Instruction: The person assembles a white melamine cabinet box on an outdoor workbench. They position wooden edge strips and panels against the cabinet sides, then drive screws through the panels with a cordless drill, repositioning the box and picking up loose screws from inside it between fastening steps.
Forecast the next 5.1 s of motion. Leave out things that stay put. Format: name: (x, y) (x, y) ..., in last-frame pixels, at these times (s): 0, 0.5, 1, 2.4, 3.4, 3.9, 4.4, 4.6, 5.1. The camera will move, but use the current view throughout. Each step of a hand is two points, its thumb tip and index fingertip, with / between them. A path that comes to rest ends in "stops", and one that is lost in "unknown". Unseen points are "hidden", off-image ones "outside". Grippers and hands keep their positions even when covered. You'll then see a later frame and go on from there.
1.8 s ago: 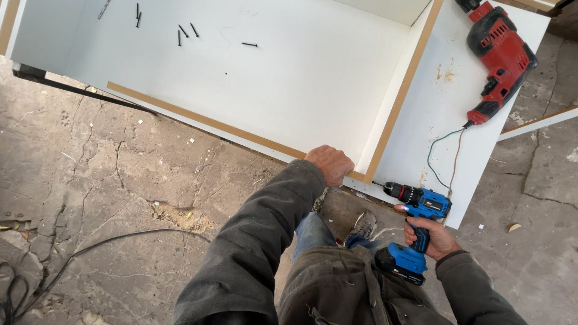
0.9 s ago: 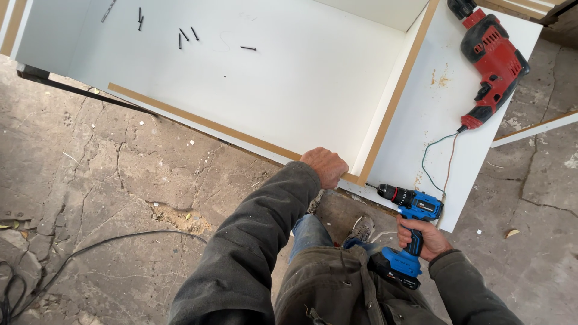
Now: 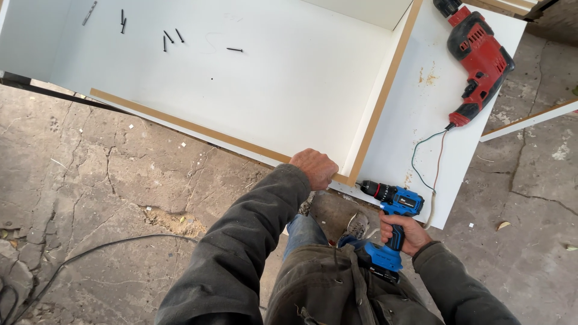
blue cordless drill: (396, 221) (392, 217) (409, 234) (407, 156) (424, 175) (406, 172) (486, 138) (493, 151) (476, 154)
black screw: (235, 50) (235, 50) (235, 50) (235, 50) (235, 50) (276, 58) (462, 36) (473, 46) (448, 58)
left hand: (326, 176)/(323, 176) (326, 177)/(322, 176) (342, 187)/(323, 174) (324, 175)/(314, 176) (273, 103)/(274, 90) (273, 64)/(271, 61) (438, 48)/(441, 48) (443, 57)/(449, 57) (428, 74)/(433, 78)
right hand: (384, 214)/(381, 216) (381, 214)/(377, 216) (398, 234)/(392, 223) (388, 164)/(395, 153) (401, 175)/(418, 162) (395, 166)/(406, 149) (466, 138)/(468, 142) (470, 150)/(468, 152) (457, 155)/(455, 156)

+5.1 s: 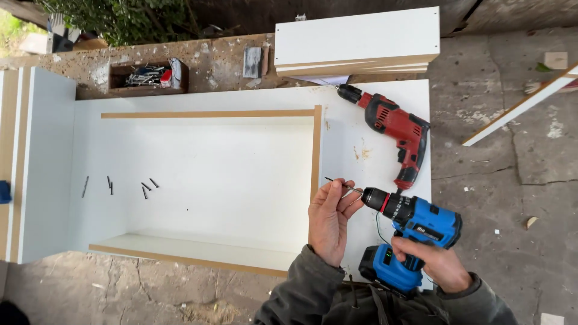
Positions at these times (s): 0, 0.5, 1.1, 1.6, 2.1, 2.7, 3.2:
blue cordless drill: (415, 233) (408, 166) (397, 142) (395, 140) (391, 137) (388, 144) (381, 141)
three-sided white melamine cabinet frame: (313, 185) (313, 185) (314, 173) (314, 176) (315, 167) (315, 164) (314, 162)
black screw: (335, 181) (336, 133) (328, 121) (327, 122) (326, 121) (324, 128) (322, 126)
left hand: (335, 183)/(342, 182) (295, 134)/(300, 110) (305, 124)/(312, 119) (307, 127)/(314, 122) (312, 117)/(310, 120) stops
right hand: (397, 238)/(398, 238) (398, 171)/(382, 159) (386, 148)/(375, 146) (383, 144)/(370, 144) (380, 142)/(368, 142) (378, 152)/(373, 158) (369, 151)/(366, 156)

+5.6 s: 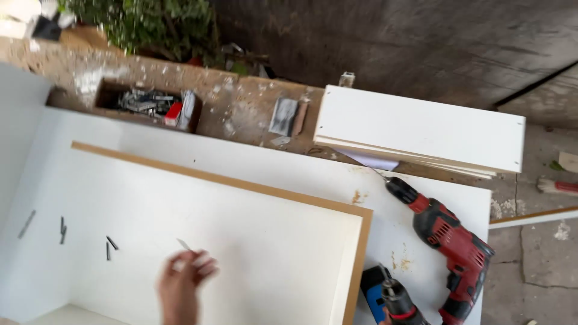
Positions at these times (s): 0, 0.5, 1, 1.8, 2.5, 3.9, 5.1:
blue cordless drill: hidden hidden hidden (495, 322) (457, 303) (442, 292) (447, 279)
three-sided white melamine cabinet frame: (354, 275) (354, 275) (354, 275) (354, 275) (377, 286) (366, 293) (363, 293)
black screw: (185, 246) (397, 259) (415, 266) (406, 260) (374, 255) (367, 247) (373, 240)
left hand: (191, 256)/(192, 249) (403, 271)/(409, 272) (425, 279)/(434, 277) (365, 223)/(382, 195) (356, 231)/(373, 222) (351, 240)/(363, 232) (349, 239)/(361, 231)

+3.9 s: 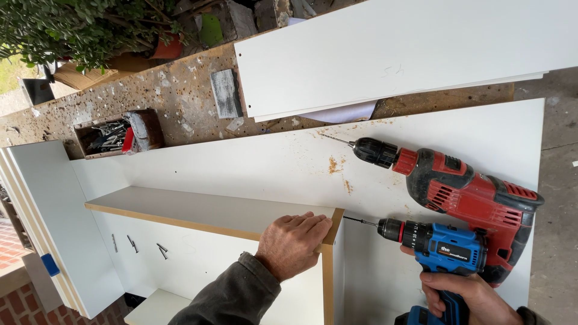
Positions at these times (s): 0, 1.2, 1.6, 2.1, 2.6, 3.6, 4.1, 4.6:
blue cordless drill: (444, 257) (441, 250) (440, 249) (440, 249) (440, 248) (430, 244) stops
right hand: (422, 276)/(410, 253) (420, 258)/(403, 243) (419, 260)/(400, 242) (419, 257)/(403, 242) (418, 257)/(401, 242) (412, 257)/(406, 258) (409, 258)/(403, 258) (406, 258)/(401, 259)

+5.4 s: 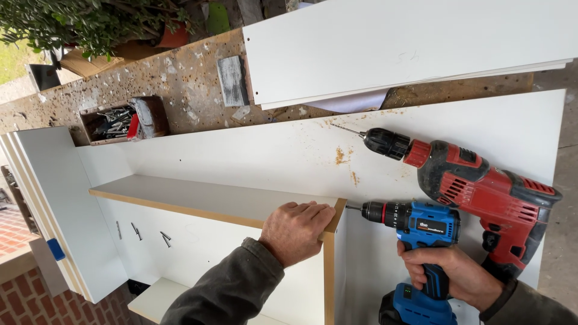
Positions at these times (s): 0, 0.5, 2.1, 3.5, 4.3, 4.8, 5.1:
blue cordless drill: (427, 239) (426, 242) outside outside (91, 276) (101, 265) (105, 258)
three-sided white melamine cabinet frame: (333, 282) (334, 286) (372, 76) (372, 76) (372, 76) (372, 76) outside
left hand: (315, 223)/(326, 213) (315, 221)/(325, 214) outside outside (87, 283)/(75, 269) (109, 268)/(75, 266) (152, 286)/(167, 283)
right hand: (406, 256)/(400, 254) (408, 253)/(398, 252) outside outside outside/(181, 314) outside outside

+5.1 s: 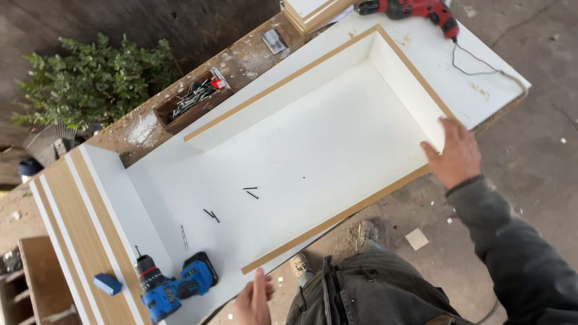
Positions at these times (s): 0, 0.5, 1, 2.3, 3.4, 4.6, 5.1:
three-sided white melamine cabinet frame: (411, 86) (408, 94) (480, 160) (359, 266) (259, 233) (222, 193) (226, 193)
left hand: (256, 272)/(266, 282) (294, 225)/(297, 231) (281, 199)/(273, 204) (254, 261)/(283, 265) (255, 217)/(224, 219) (236, 212)/(216, 196) (235, 211)/(208, 204)
right hand: (420, 146)/(439, 124) (430, 132)/(429, 129) (481, 209)/(480, 204) (389, 186)/(401, 176) (344, 236)/(352, 237) (354, 185)/(357, 188) (356, 184)/(368, 186)

